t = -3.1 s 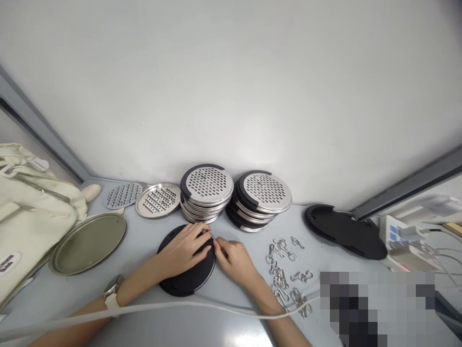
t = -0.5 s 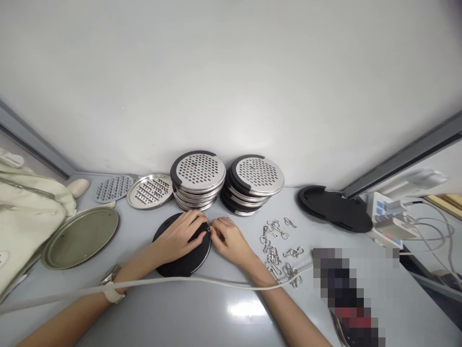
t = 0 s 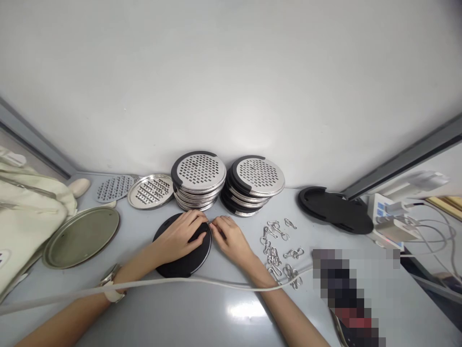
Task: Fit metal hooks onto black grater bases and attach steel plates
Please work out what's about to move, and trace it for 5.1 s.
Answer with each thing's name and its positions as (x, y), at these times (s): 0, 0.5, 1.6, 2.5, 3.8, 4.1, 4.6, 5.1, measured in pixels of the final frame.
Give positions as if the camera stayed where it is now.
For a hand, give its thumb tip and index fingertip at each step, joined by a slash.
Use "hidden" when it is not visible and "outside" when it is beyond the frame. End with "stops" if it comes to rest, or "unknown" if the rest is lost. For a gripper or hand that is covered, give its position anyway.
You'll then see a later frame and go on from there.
left hand: (203, 232)/(210, 225) (203, 232)/(210, 224) (202, 232)/(208, 216) (203, 232)/(209, 216) (202, 231)/(205, 229) stops
right hand: (213, 227)/(212, 233) (212, 226)/(209, 226) (210, 233)/(204, 225) stops

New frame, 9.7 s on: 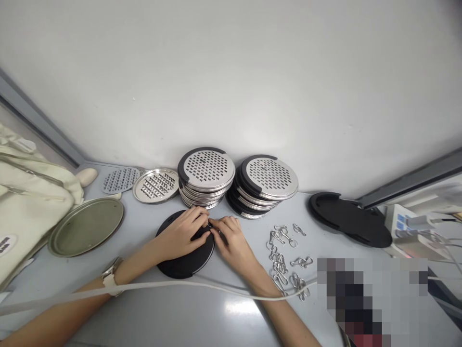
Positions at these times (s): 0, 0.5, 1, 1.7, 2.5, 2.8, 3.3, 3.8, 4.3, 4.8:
right hand: (214, 231)/(207, 223) (214, 231)/(205, 220) (215, 231)/(206, 221) (214, 231)/(208, 223) (215, 231)/(208, 225) (216, 229)/(210, 222) (216, 231)/(208, 224) (213, 235)/(208, 224) (215, 233)/(209, 228) (215, 229)/(214, 234)

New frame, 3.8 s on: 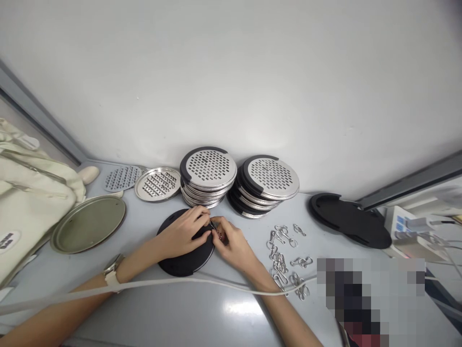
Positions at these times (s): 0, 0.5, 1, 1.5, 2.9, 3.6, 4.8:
left hand: (206, 230)/(208, 229) (207, 230)/(208, 230) (207, 230)/(209, 229) (209, 231)/(217, 224) (208, 232)/(217, 226) (208, 234)/(217, 230) (208, 233)/(217, 224)
right hand: (215, 233)/(209, 223) (216, 231)/(210, 227) (217, 228)/(215, 233) (217, 227)/(215, 232) (216, 227)/(213, 232) (215, 229)/(214, 232) (214, 224)/(209, 225)

